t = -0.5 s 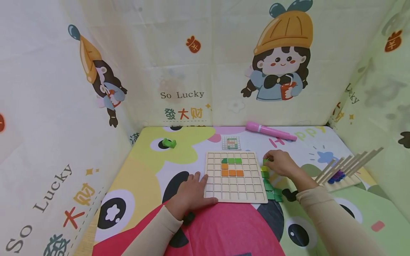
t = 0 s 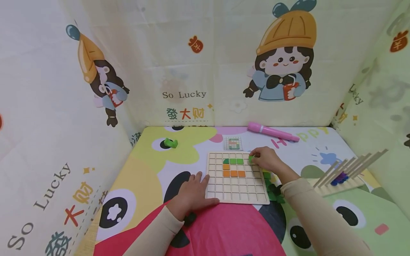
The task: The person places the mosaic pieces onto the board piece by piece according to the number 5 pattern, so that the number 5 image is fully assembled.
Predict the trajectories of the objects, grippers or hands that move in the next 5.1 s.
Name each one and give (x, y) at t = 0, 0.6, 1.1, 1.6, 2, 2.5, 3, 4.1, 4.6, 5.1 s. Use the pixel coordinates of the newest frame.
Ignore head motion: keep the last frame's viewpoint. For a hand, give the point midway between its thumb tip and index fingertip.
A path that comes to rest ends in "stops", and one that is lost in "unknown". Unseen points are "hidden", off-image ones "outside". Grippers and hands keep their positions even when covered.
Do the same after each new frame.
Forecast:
yellow mosaic tile: hidden hidden hidden hidden hidden (264, 170) (266, 171) (263, 168) (248, 170) (247, 173)
right hand: (252, 159) (248, 161) (248, 161) (249, 160) (260, 162) (267, 170) (268, 173) (264, 169) (249, 171) (247, 174)

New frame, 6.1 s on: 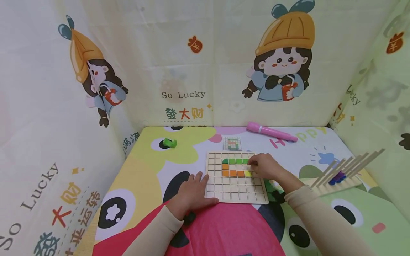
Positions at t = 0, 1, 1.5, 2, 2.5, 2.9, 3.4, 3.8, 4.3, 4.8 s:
dark green square tile: hidden (271, 183) (272, 182) (261, 182) (248, 180) stops
right hand: (251, 167) (270, 192) (272, 189) (263, 182) (250, 180) (251, 180) (251, 180) (250, 180) (257, 176) (277, 188)

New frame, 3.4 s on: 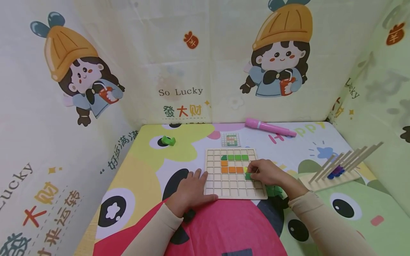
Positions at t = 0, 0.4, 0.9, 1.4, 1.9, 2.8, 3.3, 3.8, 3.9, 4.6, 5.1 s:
dark green square tile: hidden hidden (279, 189) (279, 189) (278, 188) (258, 180) (248, 181) stops
right hand: (250, 177) (249, 177) (256, 173) (276, 184) (280, 189) (260, 180) (251, 181) (250, 184) (250, 184) (250, 185) (262, 181)

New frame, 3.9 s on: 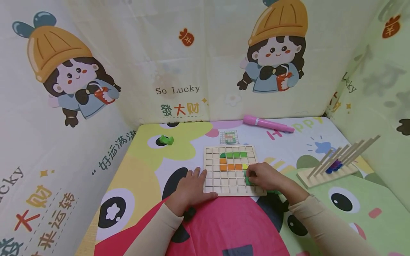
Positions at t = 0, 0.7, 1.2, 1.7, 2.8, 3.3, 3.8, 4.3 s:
dark green rounded corner tile: hidden hidden hidden (276, 191) (274, 187) (253, 187) (249, 188) (248, 188)
right hand: (249, 181) (248, 182) (260, 178) (276, 194) (275, 192) (256, 188) (252, 189) (252, 189)

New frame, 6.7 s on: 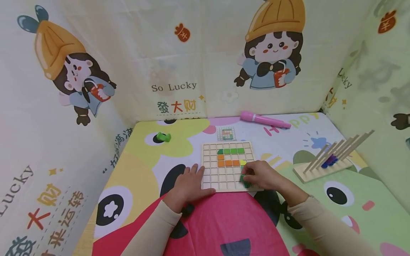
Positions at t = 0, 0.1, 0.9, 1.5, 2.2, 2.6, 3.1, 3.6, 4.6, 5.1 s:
dark green square tile: hidden hidden hidden hidden (265, 184) (266, 184) (262, 179) (240, 178) (230, 186) (230, 186)
right hand: (245, 179) (242, 181) (239, 185) (241, 182) (266, 187) (268, 187) (262, 181) (242, 181) (231, 187) (230, 188)

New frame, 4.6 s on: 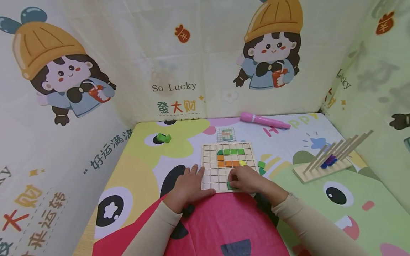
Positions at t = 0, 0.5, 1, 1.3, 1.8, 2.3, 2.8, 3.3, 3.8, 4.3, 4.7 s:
dark green square tile: (262, 171) (262, 171) (262, 172) (261, 172) (262, 172) (263, 169) (263, 171) (263, 171) (261, 170) (246, 168) (228, 178)
right hand: (231, 187) (230, 188) (256, 175) (266, 174) (266, 175) (261, 173) (261, 174) (265, 174) (264, 174) (249, 170) (229, 179)

